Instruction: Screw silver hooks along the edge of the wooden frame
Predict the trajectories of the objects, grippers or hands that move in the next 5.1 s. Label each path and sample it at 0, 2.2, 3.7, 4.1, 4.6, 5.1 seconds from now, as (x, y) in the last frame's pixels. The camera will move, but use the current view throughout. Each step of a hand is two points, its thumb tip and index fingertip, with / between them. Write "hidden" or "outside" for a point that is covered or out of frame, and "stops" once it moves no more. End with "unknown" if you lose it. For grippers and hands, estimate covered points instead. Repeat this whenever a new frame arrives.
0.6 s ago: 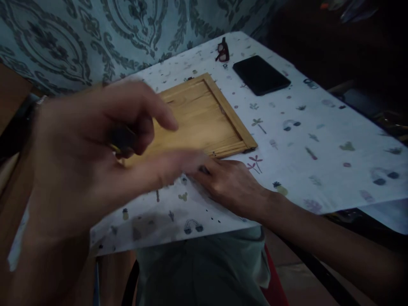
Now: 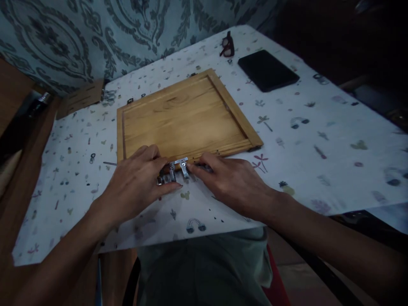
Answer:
yellow and black screwdriver: (112, 164) (114, 154) (171, 147) (170, 140) (174, 141) (158, 132)
left hand: (178, 185)/(166, 170) (95, 99)/(128, 123) (166, 88)/(183, 103) (176, 83)/(199, 107) unknown

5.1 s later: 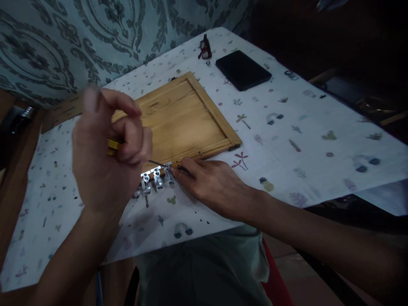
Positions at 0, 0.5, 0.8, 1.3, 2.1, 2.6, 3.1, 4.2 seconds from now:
yellow and black screwdriver: (117, 146) (117, 145) (118, 148) (122, 150) (128, 138) (140, 150) (141, 148) (138, 155)
left hand: (90, 65)/(133, 118) (90, 54)/(132, 120) (92, 67)/(135, 123) (109, 74)/(143, 123) (150, 107)/(155, 101) (135, 93)/(150, 110) (130, 93)/(145, 113) (140, 133)/(130, 142)

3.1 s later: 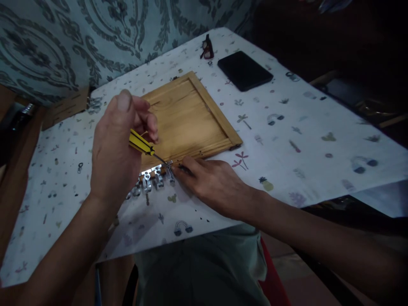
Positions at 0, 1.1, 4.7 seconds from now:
yellow and black screwdriver: (144, 145) (140, 153) (145, 148)
left hand: (134, 91)/(149, 110) (143, 131)/(133, 140) (151, 161)/(149, 134)

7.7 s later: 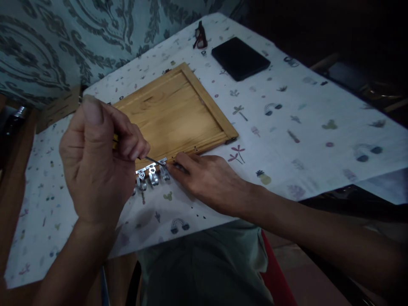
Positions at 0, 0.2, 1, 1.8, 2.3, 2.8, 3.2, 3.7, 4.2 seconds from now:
yellow and black screwdriver: (117, 142) (123, 144) hidden hidden hidden (98, 142) (106, 143) (110, 150) (113, 156)
left hand: (94, 73)/(128, 134) (107, 94)/(137, 128) (122, 107)/(150, 124) (156, 119)/(166, 106) unknown

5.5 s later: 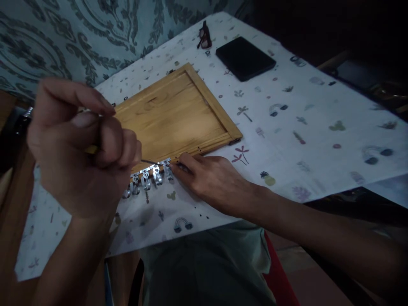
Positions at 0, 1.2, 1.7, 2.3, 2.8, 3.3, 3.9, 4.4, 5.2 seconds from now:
yellow and black screwdriver: (94, 150) (159, 164) (146, 157) (130, 148) (124, 143) (131, 139) (139, 143) (100, 144) (114, 147)
left hand: (101, 114)/(93, 117) (113, 125)/(128, 129) unknown

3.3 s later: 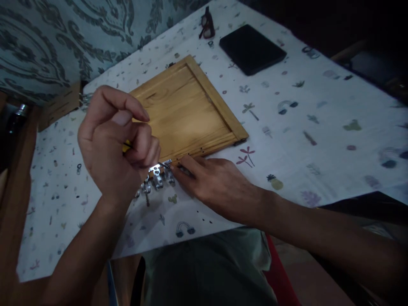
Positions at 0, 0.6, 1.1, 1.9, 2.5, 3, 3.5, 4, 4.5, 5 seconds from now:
yellow and black screwdriver: (127, 147) (136, 153) (90, 155) (108, 156) (112, 165) (113, 168) (119, 173) (159, 170) (133, 158) (139, 159)
left hand: (140, 110)/(140, 120) (166, 116)/(158, 130) (102, 108)/(93, 113) (94, 108)/(117, 129) (93, 116)/(119, 138) (85, 117)/(119, 140) (101, 133)/(119, 148) (114, 125)/(136, 146) (125, 96)/(147, 139) unknown

